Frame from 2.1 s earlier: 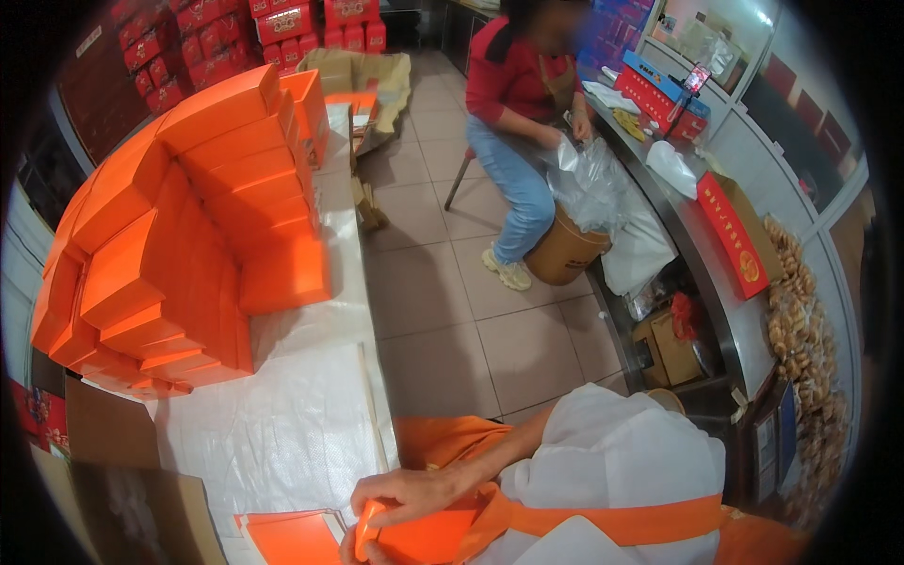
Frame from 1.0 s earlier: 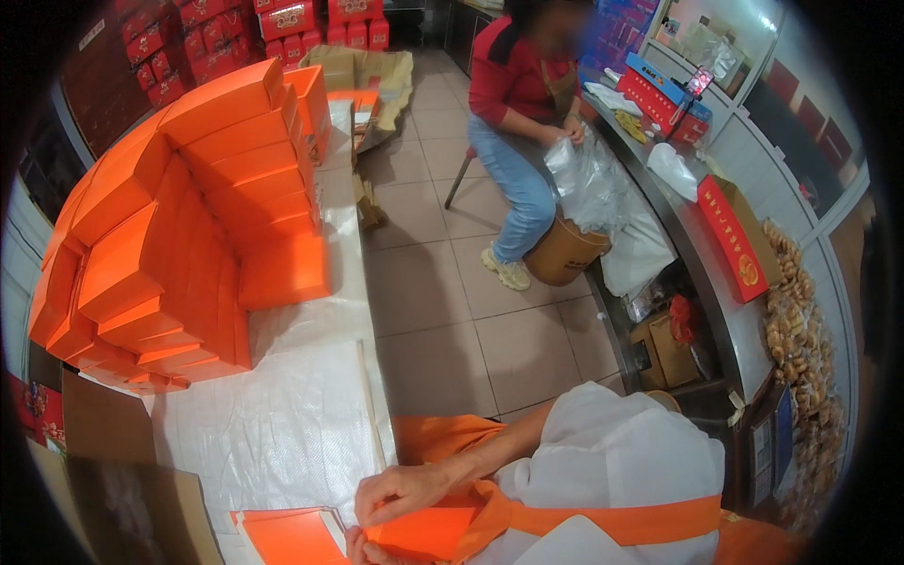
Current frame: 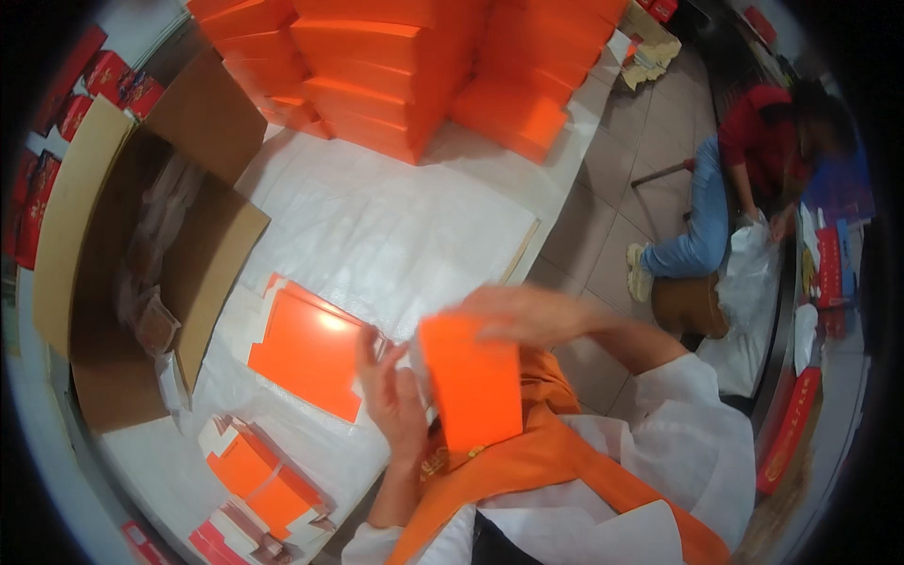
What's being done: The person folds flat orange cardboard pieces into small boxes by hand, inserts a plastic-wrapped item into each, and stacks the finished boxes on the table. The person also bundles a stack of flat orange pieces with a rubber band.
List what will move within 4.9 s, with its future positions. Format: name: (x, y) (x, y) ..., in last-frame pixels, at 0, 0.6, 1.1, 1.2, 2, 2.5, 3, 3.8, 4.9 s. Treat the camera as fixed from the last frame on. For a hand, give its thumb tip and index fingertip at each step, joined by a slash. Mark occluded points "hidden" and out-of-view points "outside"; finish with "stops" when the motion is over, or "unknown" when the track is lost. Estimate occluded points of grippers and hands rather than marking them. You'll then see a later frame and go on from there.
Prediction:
orange cardboard box: (473, 379) (517, 100) (509, 106) stops
orange cardboard box: (314, 347) (314, 347) (314, 347) (311, 350) (313, 351) (350, 367) (375, 389) (409, 427) (416, 421)
left hand: (399, 366)/(404, 344) (335, 395)/(340, 383) (331, 400)/(294, 405) (332, 386)/(293, 390) (302, 406)/(313, 383) (368, 385)/(333, 364) (406, 412)/(356, 400) (386, 424)/(366, 425) (400, 406)/(381, 397)
right hand: (483, 335)/(452, 303) (561, 103)/(558, 101) (381, 363)/(343, 331) (372, 389)/(337, 362) (395, 328)/(374, 331) (393, 401)/(375, 388) (414, 367)/(378, 325) (417, 371)/(406, 356) (412, 363)/(402, 371)

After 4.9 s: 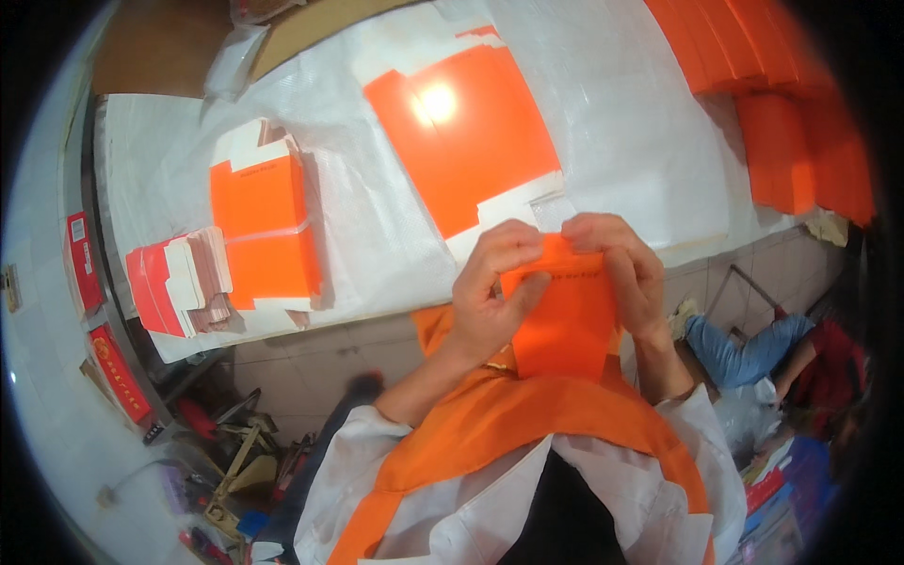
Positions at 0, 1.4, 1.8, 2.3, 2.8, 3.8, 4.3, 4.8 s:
orange cardboard box: (562, 311) (440, 157) (395, 128) (428, 153) (452, 150) (525, 318) (519, 313) (515, 313)
plastic-wrapped pastry: hidden (240, 12) outside (601, 12) (571, 62) hidden hidden hidden
left hand: (542, 276)/(538, 253) (392, 192)/(371, 180) (345, 198)/(328, 184) (347, 216)/(336, 189) (363, 209)/(357, 185) (499, 298)/(491, 270) (512, 299)/(480, 277) (494, 283)/(489, 262)
right hand: (605, 252)/(581, 248) outside outside (616, 41)/(594, 12) (590, 94)/(565, 41) (551, 288)/(550, 273) (543, 280)/(556, 246) (543, 261)/(534, 255)

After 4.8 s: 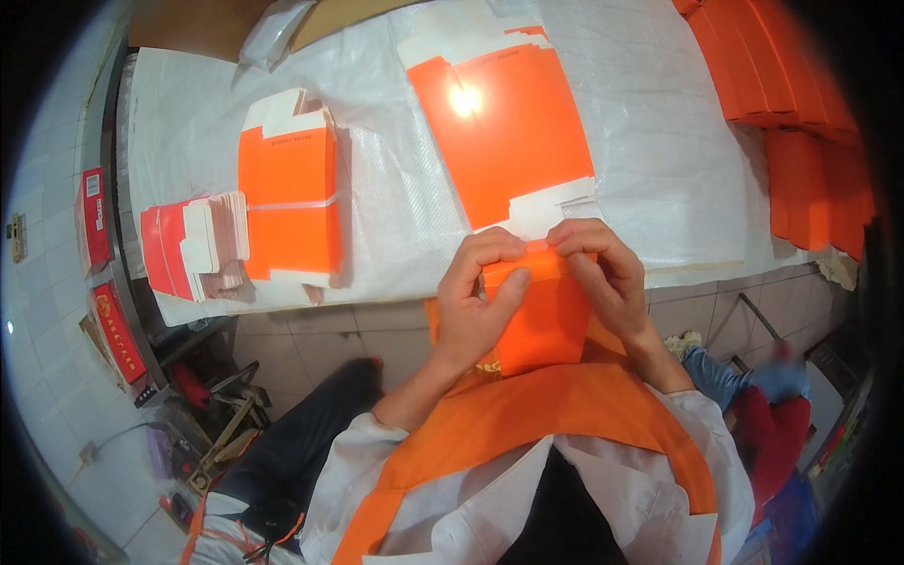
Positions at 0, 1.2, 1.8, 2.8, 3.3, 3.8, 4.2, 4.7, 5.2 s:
orange cardboard box: (540, 307) (830, 222) (836, 201) stops
orange cardboard box: (501, 131) (501, 131) (501, 131) (502, 118) (487, 103) (585, 155) (542, 179) (567, 264) (559, 310)
left hand: (520, 276)/(518, 254) (533, 204)/(544, 200) (510, 212)/(521, 213) (464, 146)/(427, 118) (442, 145)/(472, 137) (538, 196)/(528, 173) (539, 214)/(513, 185) (570, 318)/(521, 233) (541, 293)/(526, 268)
right hand: (570, 260)/(563, 252) (833, 277)/(823, 261) (816, 251)/(824, 235) (526, 207)/(524, 147) (610, 203)/(581, 183) (613, 231)/(583, 200) (537, 290)/(522, 276) (609, 250)/(618, 181) (601, 261)/(611, 266)

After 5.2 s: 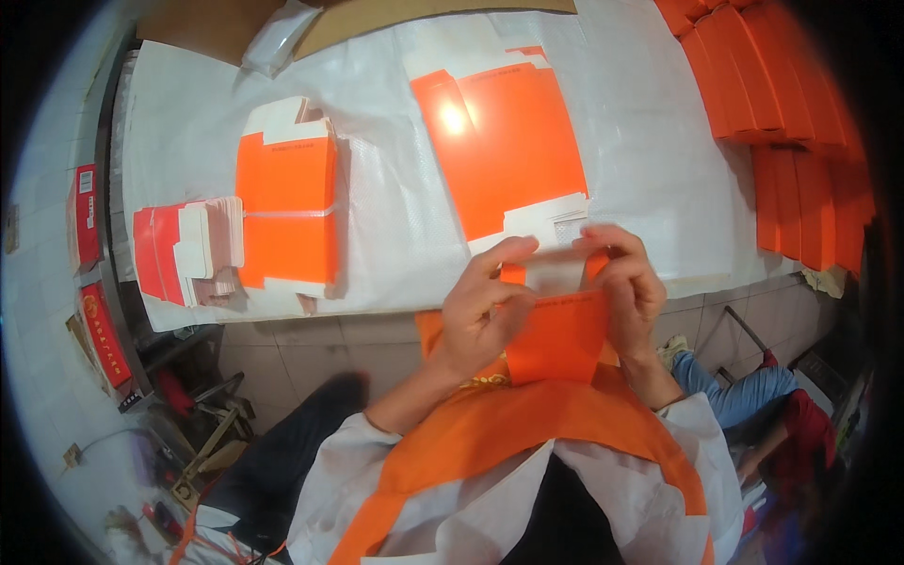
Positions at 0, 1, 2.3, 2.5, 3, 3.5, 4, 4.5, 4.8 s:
orange cardboard box: (555, 322) (557, 316) (495, 294) (471, 187) (467, 176) (435, 145) (436, 157) (485, 144) (500, 150)
plastic-wrapped pastry: (280, 37) (280, 37) (280, 37) (280, 37) (279, 49) outside (512, 65) hidden hidden
left hand: (538, 306)/(524, 281) (528, 280)/(533, 262) (520, 269)/(496, 221) (432, 184)/(415, 165) (426, 194)/(414, 173) (372, 187)/(371, 172) (366, 200)/(376, 177) (396, 179)/(410, 152) (433, 202)/(423, 176)
right hand: (596, 275)/(605, 279) (599, 270)/(582, 261) (546, 234)/(527, 224) (407, 26)/(391, 7) (295, 65)/(256, 55) (532, 27)/outside (582, 133)/(509, 74) (611, 188)/(603, 130) (591, 191)/(607, 119)

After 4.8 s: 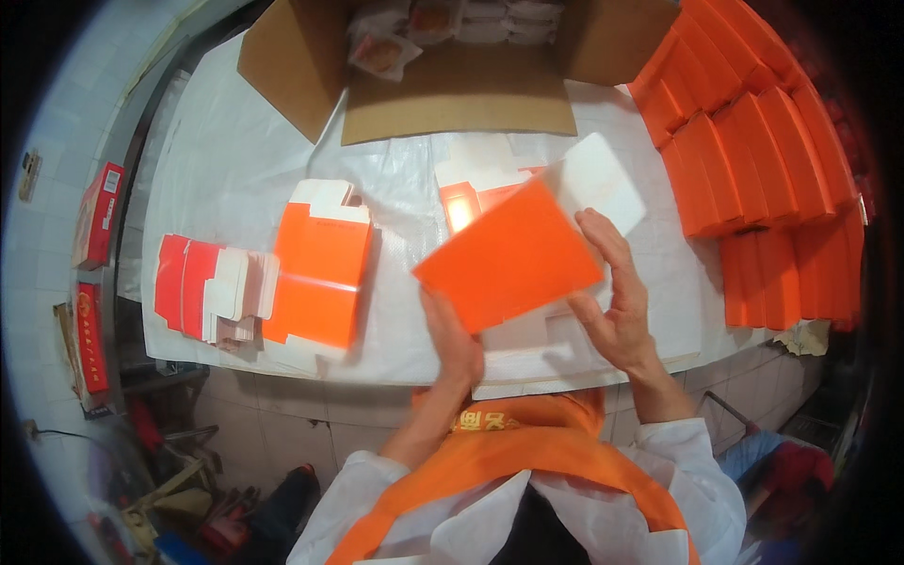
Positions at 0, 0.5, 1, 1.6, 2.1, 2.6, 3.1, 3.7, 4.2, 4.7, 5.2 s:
orange cardboard box: (508, 256) (533, 378) (537, 378) (538, 384) (532, 383) (530, 381) (559, 385) (800, 302) (795, 274) stops
orange cardboard box: (473, 205) (473, 205) (473, 205) (473, 205) (473, 205) (473, 205) (473, 205) (473, 205) (473, 205) (506, 239) (508, 250)
left hand: (446, 293)/(438, 271) (504, 369)/(497, 323) (517, 367)/(497, 353) (511, 357)/(516, 351) (509, 348)/(514, 341) (506, 365)/(513, 353) (521, 374)/(526, 365) (522, 299)/(531, 295) (466, 285)/(447, 259) (479, 263)/(445, 235) (457, 241)/(445, 228)
right hand: (574, 287)/(587, 233) (560, 354)/(552, 337) (558, 358)/(572, 344) (557, 358)/(557, 342) (552, 345)/(549, 340) (556, 357)/(543, 351) (570, 380)/(558, 362) (806, 361)/(802, 345) (757, 332)/(770, 320) (510, 325)/(515, 281) (519, 318)/(517, 287)

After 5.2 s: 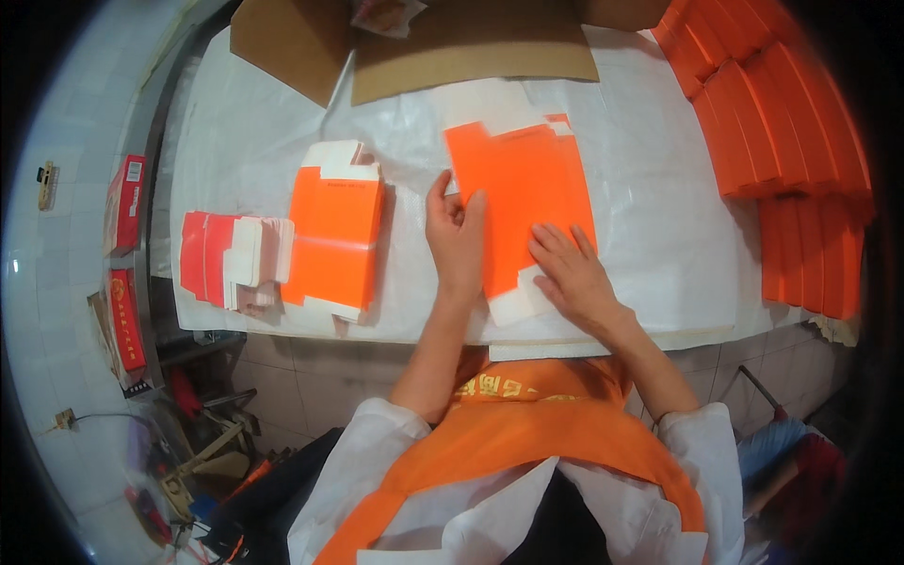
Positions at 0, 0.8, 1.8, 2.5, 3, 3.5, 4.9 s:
orange cardboard box: (523, 202) (523, 203) (537, 241) (555, 351) (556, 350) (552, 356) (520, 204)
left hand: (472, 194)/(461, 181) (456, 232)/(484, 223) (524, 278)/(512, 256) (536, 337)/(521, 283) (540, 335)/(512, 313) (530, 312)/(532, 296) (457, 203)/(438, 194)
right hand: (542, 276)/(539, 242) (621, 301)/(602, 292) (562, 370)/(541, 364) (591, 326)/(592, 317) (588, 324)/(594, 295) (587, 307)/(575, 295) outside

